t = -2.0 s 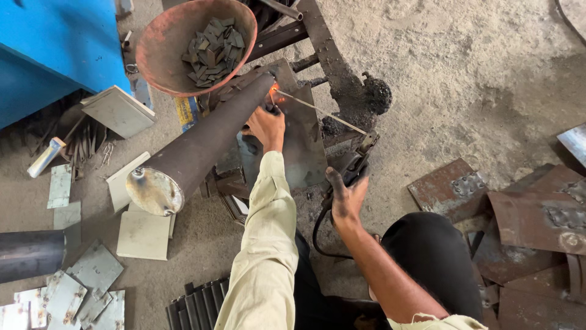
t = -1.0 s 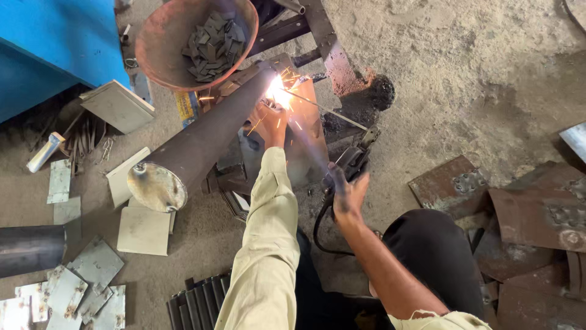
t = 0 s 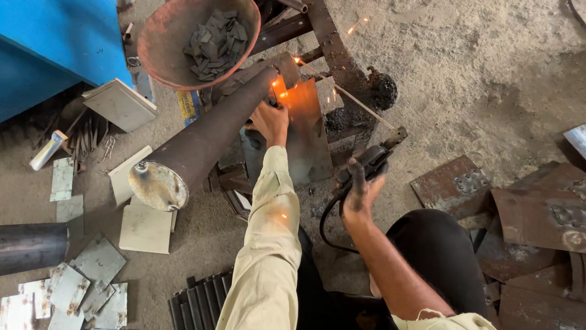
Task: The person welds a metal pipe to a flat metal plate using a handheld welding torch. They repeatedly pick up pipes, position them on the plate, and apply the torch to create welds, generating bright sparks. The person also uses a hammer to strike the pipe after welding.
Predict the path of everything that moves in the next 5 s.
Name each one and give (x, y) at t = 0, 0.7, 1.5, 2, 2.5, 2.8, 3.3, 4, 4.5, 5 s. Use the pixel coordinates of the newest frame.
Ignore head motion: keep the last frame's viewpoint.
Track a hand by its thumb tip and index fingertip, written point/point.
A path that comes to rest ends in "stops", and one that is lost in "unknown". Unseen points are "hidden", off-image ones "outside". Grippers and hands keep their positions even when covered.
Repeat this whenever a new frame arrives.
black welding electrode holder: (369, 161) (365, 159) (393, 154) (364, 157) (363, 156) (362, 156) (367, 149) (360, 148) (370, 162) (358, 162)
capped steel pipe: (212, 132) (214, 133) (243, 114) stops
left hand: (281, 102)/(259, 94) (279, 103)/(259, 94) (256, 117)/(247, 109) (266, 154)/(250, 147) (261, 157)/(245, 146) (260, 161)/(248, 152) (261, 161)/(251, 156) (257, 161)/(246, 158) (258, 146)/(243, 139) (263, 149)/(247, 145)
right hand: (351, 161)/(376, 153) (345, 161)/(378, 155) (366, 162)/(401, 148) (340, 172)/(363, 149) (333, 172)/(357, 150) (331, 172)/(355, 154) (342, 165)/(360, 139) (339, 164)/(355, 144) (341, 179)/(368, 152) (331, 180)/(353, 156)

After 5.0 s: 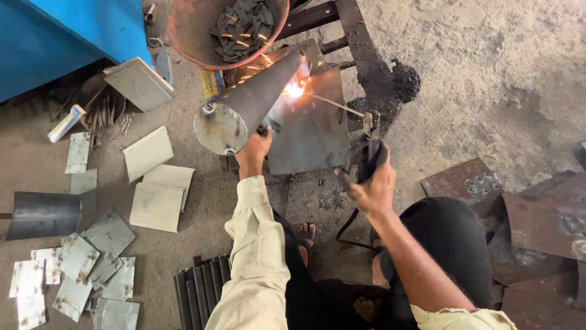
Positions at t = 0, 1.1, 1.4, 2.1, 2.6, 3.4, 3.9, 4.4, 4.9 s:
black welding electrode holder: (368, 154) (362, 151) (363, 150) (361, 146) (381, 137) (376, 134) (379, 134) (377, 137) (455, 174)
capped steel pipe: (255, 96) (255, 96) (255, 96) (255, 96) (255, 96) (255, 96) (255, 96) (255, 96) (234, 94)
square steel plate: (305, 124) (303, 122) (303, 119) (303, 113) (304, 115) (308, 113) (309, 111) (309, 112) (298, 121)
left hand: (270, 128)/(254, 122) (265, 123)/(251, 118) (263, 126)/(252, 117) (259, 119)/(249, 118) (259, 117)/(244, 115) (265, 118)/(250, 119) (266, 116)/(251, 112) (264, 115)/(255, 117) (230, 98)/(234, 95)
right hand: (338, 170)/(364, 147) (336, 169)/(360, 146) (337, 166)/(363, 141) (339, 165)/(363, 137) (356, 143)/(383, 131) (353, 140)/(378, 129) (361, 134)/(370, 133) (367, 133)/(372, 133) (484, 165)/(450, 153)

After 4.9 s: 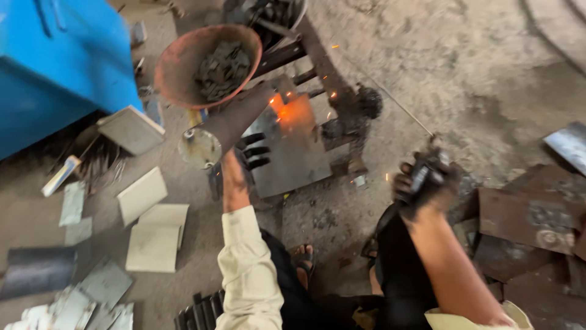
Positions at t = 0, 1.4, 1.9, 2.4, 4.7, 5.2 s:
black welding electrode holder: (425, 174) (538, 327) stops
capped steel pipe: (231, 121) outside outside outside hidden hidden
square steel plate: (288, 147) outside outside hidden hidden hidden
square steel plate with rusty back: hidden hidden hidden hidden (478, 204) (275, 228)
right hand: (449, 164)/(421, 158) outside outside outside (474, 129)/(500, 110) (281, 242)/(281, 226)

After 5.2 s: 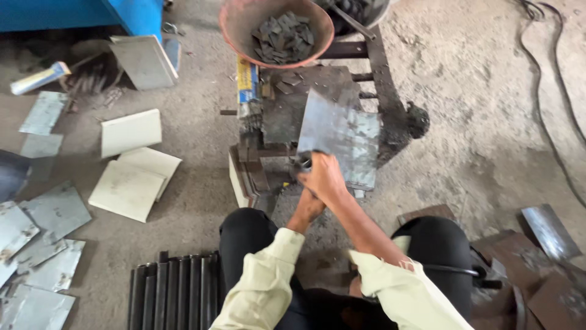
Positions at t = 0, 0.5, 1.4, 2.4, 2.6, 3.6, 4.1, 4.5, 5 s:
square steel plate with rusty back: (339, 142) (308, 143) (316, 142) (322, 149) stops
long dark steel pipe: hidden hidden hidden hidden hidden (196, 305) (206, 268) (170, 163) (143, 57)
left hand: (332, 186)/(331, 173) (293, 174)/(276, 168) (310, 170)/(291, 169) (264, 206)/(252, 200) (208, 237)/(192, 237) (213, 310)/(186, 295) (214, 280)/(196, 264) (167, 183)/(128, 167) (202, 82)/(166, 77)
right hand: (302, 172)/(308, 155) (326, 227)/(327, 218) (329, 209)/(330, 197) (344, 230)/(344, 219) (346, 232)/(346, 220) (333, 245)/(334, 232) (328, 245)/(328, 231) (321, 227)/(321, 214) (323, 222)/(322, 212)

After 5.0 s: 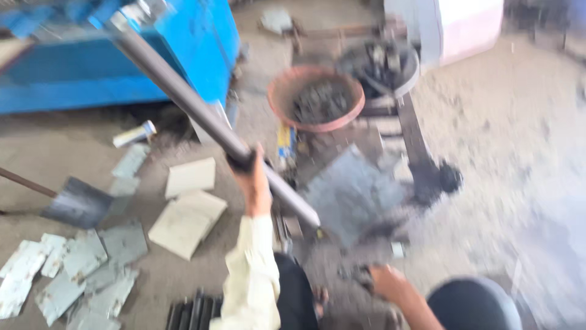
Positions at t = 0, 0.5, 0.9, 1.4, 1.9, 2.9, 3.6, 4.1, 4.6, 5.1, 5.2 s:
long dark steel pipe: (216, 128) (282, 91) (288, 76) (242, 123) (283, 180) (293, 191) (293, 184) (300, 163) (277, 188) (280, 183) (282, 180)
left hand: (257, 147)/(230, 143) (304, 99)/(281, 89) (308, 126)/(288, 114) (293, 173)/(273, 158) (303, 194)/(266, 182) (301, 182)/(295, 175) (303, 184)/(280, 172) (321, 185)/(295, 158) (353, 185)/(345, 179) (359, 182)/(352, 169) (358, 180)/(351, 167)
right hand: (365, 285)/(365, 273) (361, 281)/(362, 263) (356, 276)/(359, 261) (357, 256)/(355, 243) (337, 253)/(331, 248) (335, 268)/(336, 246) (341, 259)/(335, 252) (357, 249)/(364, 224) (370, 190)/(379, 169) stops

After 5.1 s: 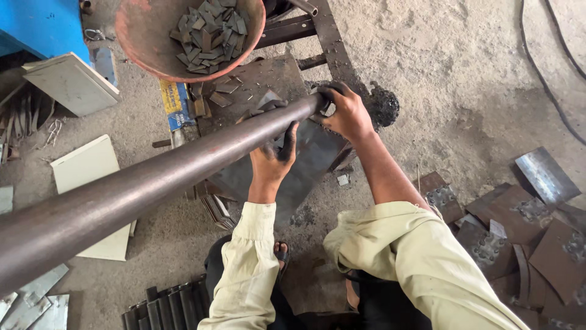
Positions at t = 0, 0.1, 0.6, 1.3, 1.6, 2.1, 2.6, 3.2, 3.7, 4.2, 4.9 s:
black welding electrode holder: (469, 268) (469, 268) (469, 268) (469, 268) (469, 268) (469, 268) (469, 268) (455, 265) (506, 235) (394, 192) (350, 189)
long dark steel pipe: (192, 163) (192, 159) (190, 162) (192, 155) (192, 158) (192, 166) (183, 172) (182, 185) (186, 183) (176, 183) (154, 173)
left hand: (297, 122)/(282, 109) (295, 120)/(280, 108) (292, 125)/(279, 122) (289, 124)/(273, 114) (290, 124)/(272, 115) (291, 130)/(277, 121) (288, 125)/(274, 118) (286, 124)/(274, 118) (287, 125)/(273, 119) (281, 122)/(267, 121) (239, 127)/(184, 135)
right hand: (315, 117)/(320, 89) (315, 117)/(321, 89) (317, 117)/(325, 93) (321, 115)/(325, 92) (320, 116)/(323, 93) (411, 63)/(431, 41) (509, 248)/(500, 260) (463, 251)/(427, 265) (519, 227)/(484, 198) (391, 183)/(389, 158) (351, 185)/(344, 165)

